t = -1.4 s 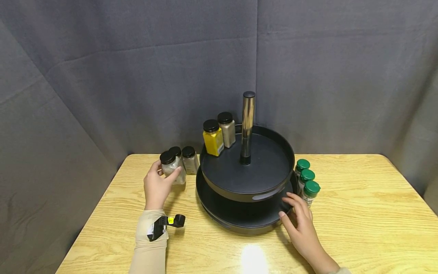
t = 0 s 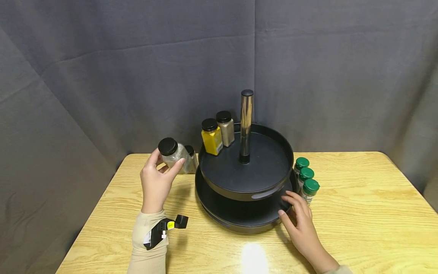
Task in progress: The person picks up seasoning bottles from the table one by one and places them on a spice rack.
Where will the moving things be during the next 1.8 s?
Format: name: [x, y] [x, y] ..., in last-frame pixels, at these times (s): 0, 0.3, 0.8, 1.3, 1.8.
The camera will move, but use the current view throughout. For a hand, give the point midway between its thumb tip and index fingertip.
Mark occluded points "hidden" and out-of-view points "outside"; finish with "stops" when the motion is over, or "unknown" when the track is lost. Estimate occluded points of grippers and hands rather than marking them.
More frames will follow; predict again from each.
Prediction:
large black-capped jar of pale green seasoning: [175, 155] [177, 153] [181, 146] [191, 143] [202, 143]
left hand: [180, 153] [181, 151] [185, 143] [194, 140] [202, 140]

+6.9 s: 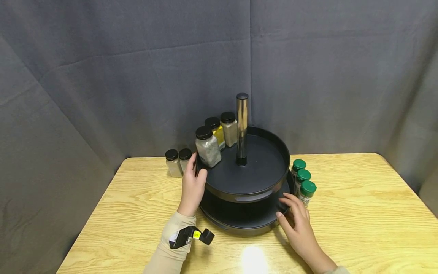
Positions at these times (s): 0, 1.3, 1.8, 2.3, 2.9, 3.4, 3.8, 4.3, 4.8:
left hand: [202, 160] [206, 144] [203, 143] [192, 148] [189, 151] [193, 152] [193, 153] [193, 156] [193, 161]

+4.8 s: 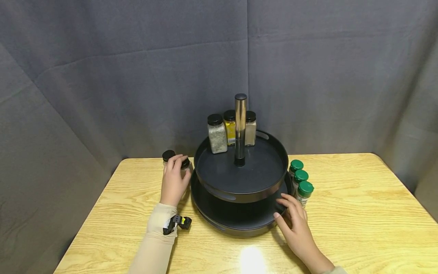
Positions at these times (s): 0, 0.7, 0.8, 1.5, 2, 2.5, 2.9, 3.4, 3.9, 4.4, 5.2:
black-capped jar of gray-brown seasoning: [185, 170] [184, 172] [184, 172] [184, 172] [184, 172] [184, 172] [183, 170] [181, 166] [179, 162] [178, 159] [178, 153]
left hand: [191, 161] [190, 166] [189, 165] [186, 170] [186, 170] [186, 170] [186, 168] [183, 164] [181, 161] [181, 158] [182, 154]

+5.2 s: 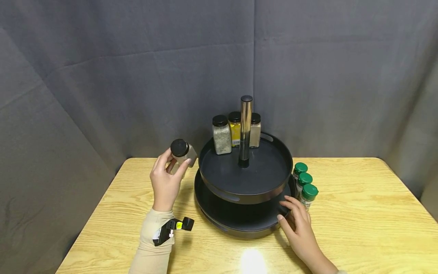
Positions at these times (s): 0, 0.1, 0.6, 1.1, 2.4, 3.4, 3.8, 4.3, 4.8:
black-capped jar of gray-brown seasoning: [183, 153] [184, 153] [187, 143] [197, 143] [209, 148] stops
left hand: [187, 154] [187, 153] [189, 144] [199, 144] [210, 147] stops

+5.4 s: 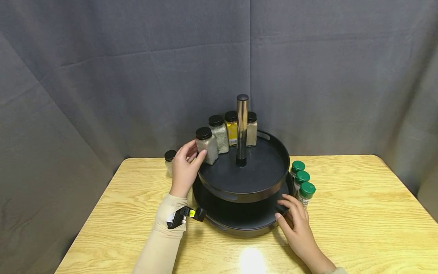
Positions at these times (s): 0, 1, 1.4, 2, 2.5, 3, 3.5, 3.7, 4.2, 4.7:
black-capped jar of beige seasoning: [170, 162] [170, 162] [170, 162] [173, 164] [173, 163] [174, 164] [176, 166] [177, 167] stops
left hand: [204, 145] [186, 154] [181, 156] [176, 160] [176, 162] [177, 161] [178, 163] [179, 165] [180, 167] [181, 168]

